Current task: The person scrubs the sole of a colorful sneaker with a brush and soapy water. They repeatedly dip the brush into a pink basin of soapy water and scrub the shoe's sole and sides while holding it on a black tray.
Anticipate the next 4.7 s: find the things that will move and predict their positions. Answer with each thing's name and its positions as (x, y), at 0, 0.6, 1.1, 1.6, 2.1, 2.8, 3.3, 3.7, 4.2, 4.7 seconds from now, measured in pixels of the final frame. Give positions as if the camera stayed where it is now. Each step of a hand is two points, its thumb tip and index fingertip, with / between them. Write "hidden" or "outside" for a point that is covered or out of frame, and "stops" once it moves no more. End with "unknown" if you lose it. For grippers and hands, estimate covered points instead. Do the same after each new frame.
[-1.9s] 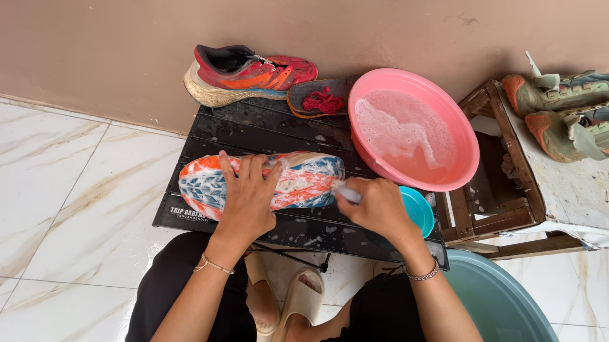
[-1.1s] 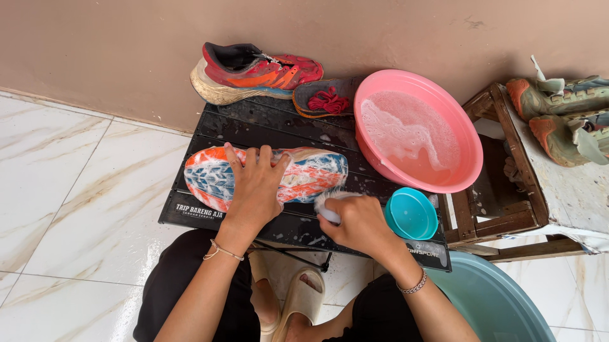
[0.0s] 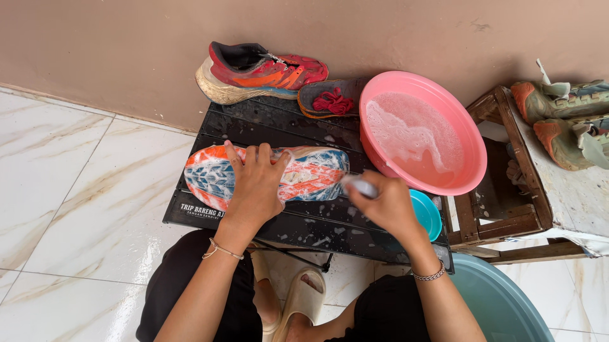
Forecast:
white scrub brush: (358, 186) (353, 190) (362, 180) (363, 188) (367, 179) (350, 181) (367, 180) (366, 169) (362, 174) (362, 194)
right hand: (347, 191)/(356, 192) (344, 193)/(358, 198) (355, 179)/(367, 186) (357, 180)/(367, 188) (356, 180)/(367, 190) (331, 198)/(341, 203) (356, 181)/(366, 192) (355, 169)/(358, 176) (353, 171)/(360, 185) (358, 176)/(362, 188)

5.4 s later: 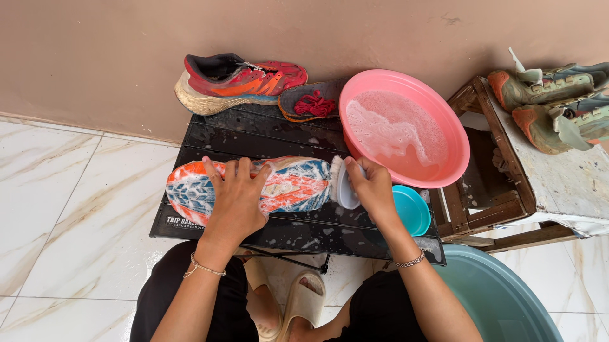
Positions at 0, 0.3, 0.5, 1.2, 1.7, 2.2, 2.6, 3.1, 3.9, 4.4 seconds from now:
sneaker with orange and blue sole: (249, 188) (250, 188) (253, 189) (253, 186) (266, 183) (267, 183) (267, 182) (266, 182) (269, 179) (265, 177)
white scrub brush: (344, 183) (346, 192) (319, 195) (340, 188) (355, 208) stops
small turquoise water scoop: (406, 211) (406, 211) (406, 211) (406, 211) (398, 213) (405, 207) (404, 204) (379, 175) (320, 166) (289, 158)
left hand: (256, 216)/(267, 171) (258, 216)/(266, 171) (259, 214)/(270, 174) (263, 210)/(271, 171) (279, 208)/(285, 168) (280, 211)/(284, 171) (281, 212)/(288, 176) (280, 209)/(286, 170) (281, 206)/(273, 151) (271, 212)/(246, 148)
right hand: (350, 159)/(349, 177) (342, 178)/(347, 190) (298, 214)/(309, 219) (333, 185)/(344, 189) (371, 197)/(381, 199) (387, 224)/(393, 214) (391, 228)/(388, 217) (369, 199)/(364, 190) (320, 196)/(310, 190) (301, 192)/(282, 184)

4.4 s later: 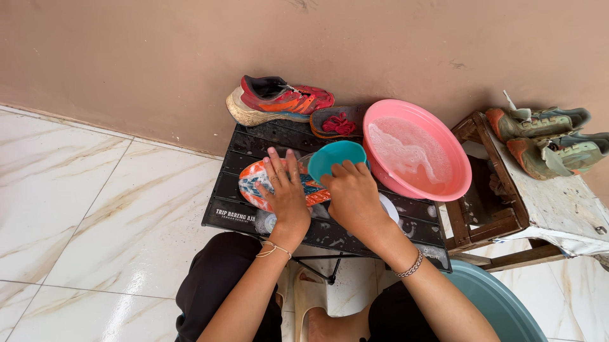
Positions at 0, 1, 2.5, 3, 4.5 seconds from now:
sneaker with orange and blue sole: (303, 181) (305, 178) (298, 181) (301, 182) (317, 189)
white scrub brush: (384, 211) (384, 211) (390, 194) (407, 163) (353, 198)
small turquoise water scoop: (337, 161) (386, 166) (426, 217) stops
left hand: (303, 213)/(291, 154) (299, 216)/(290, 156) (301, 209)/(311, 164) (306, 208)/(319, 166) (329, 207)/(340, 172)
right hand: (342, 191)/(326, 184) (377, 192)/(370, 186) (395, 184)/(395, 175) (410, 161)/(413, 152) (344, 203)/(357, 200)

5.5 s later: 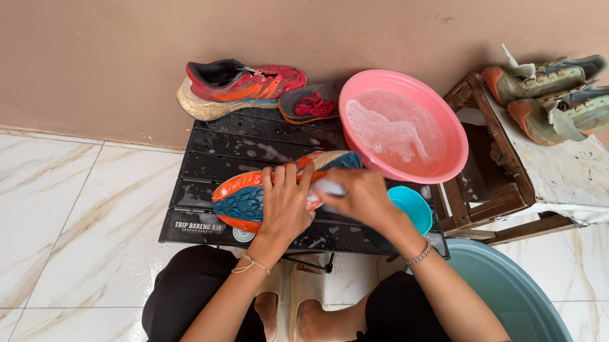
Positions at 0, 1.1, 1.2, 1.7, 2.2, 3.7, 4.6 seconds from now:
sneaker with orange and blue sole: (287, 188) (288, 186) (287, 187) (288, 185) (289, 183) (288, 185) (280, 178)
white scrub brush: (327, 188) (316, 195) (318, 198) (319, 189) (321, 185) (334, 178) (294, 200)
left hand: (304, 208)/(311, 166) (290, 217)/(295, 171) (291, 217)/(296, 172) (292, 215)/(297, 171) (292, 212)/(297, 169) (282, 234)/(277, 158) (271, 220)/(270, 157)
right hand: (316, 195)/(326, 186) (303, 200)/(314, 199) (304, 205)/(313, 201) (304, 193)/(316, 190) (310, 186)/(325, 182) (326, 180)/(338, 177) (279, 203)/(291, 206)

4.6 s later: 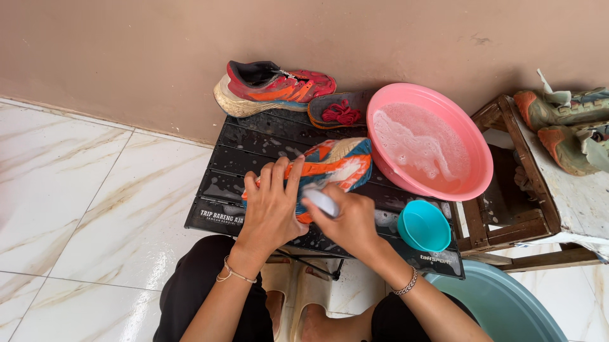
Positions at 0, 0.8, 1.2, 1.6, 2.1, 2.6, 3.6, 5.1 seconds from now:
sneaker with orange and blue sole: (308, 177) (315, 177) (316, 177) (317, 176) (317, 177) (314, 175) (309, 175) (304, 189)
white scrub brush: (321, 199) (344, 184) (333, 191) (338, 195) (349, 180) (359, 171) (345, 196) (359, 179)
left hand: (294, 217)/(302, 156) (310, 218)/(315, 165) (313, 217)/(315, 165) (310, 218)/(313, 164) (311, 219)/(315, 164) (307, 217)/(310, 164) (294, 223)/(297, 162) (319, 214)/(320, 173)
right hand: (306, 201)/(318, 205) (331, 182)/(345, 185) (319, 191)/(327, 197) (321, 199)/(334, 199) (337, 186)/(346, 182) (351, 171)/(362, 171) (333, 193)/(341, 191) (349, 179)/(356, 177)

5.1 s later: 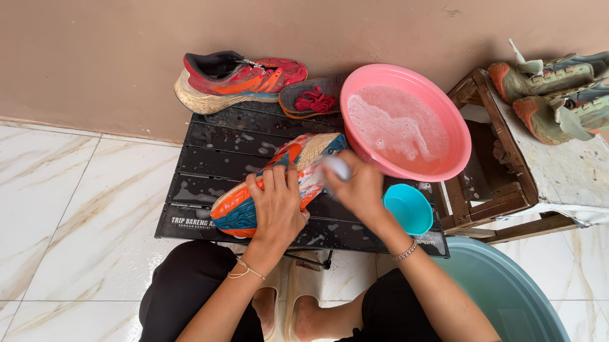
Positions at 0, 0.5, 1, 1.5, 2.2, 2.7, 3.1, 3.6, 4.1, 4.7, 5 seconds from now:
white scrub brush: (334, 169) (342, 166) (339, 166) (351, 159) (346, 163) (320, 170) (331, 167) (342, 149) (367, 140) (344, 159) (341, 162)
left hand: (297, 208)/(293, 167) (294, 210)/(293, 168) (298, 206)/(294, 164) (289, 211)/(296, 171) (299, 201)/(312, 184) (303, 204)/(312, 188) (298, 204)/(313, 188) (296, 210)/(314, 186) (298, 219)/(302, 179) (296, 219)/(296, 168) (288, 216)/(287, 164)
right hand: (324, 170)/(330, 167) (334, 156)/(339, 157) (328, 160)/(335, 158) (339, 159)/(350, 158) (337, 165)/(346, 158) (311, 167)/(316, 161) (319, 161)/(326, 154) (334, 148)/(345, 144) (360, 134)/(366, 137) (336, 166)/(344, 158) (333, 169)/(340, 160)

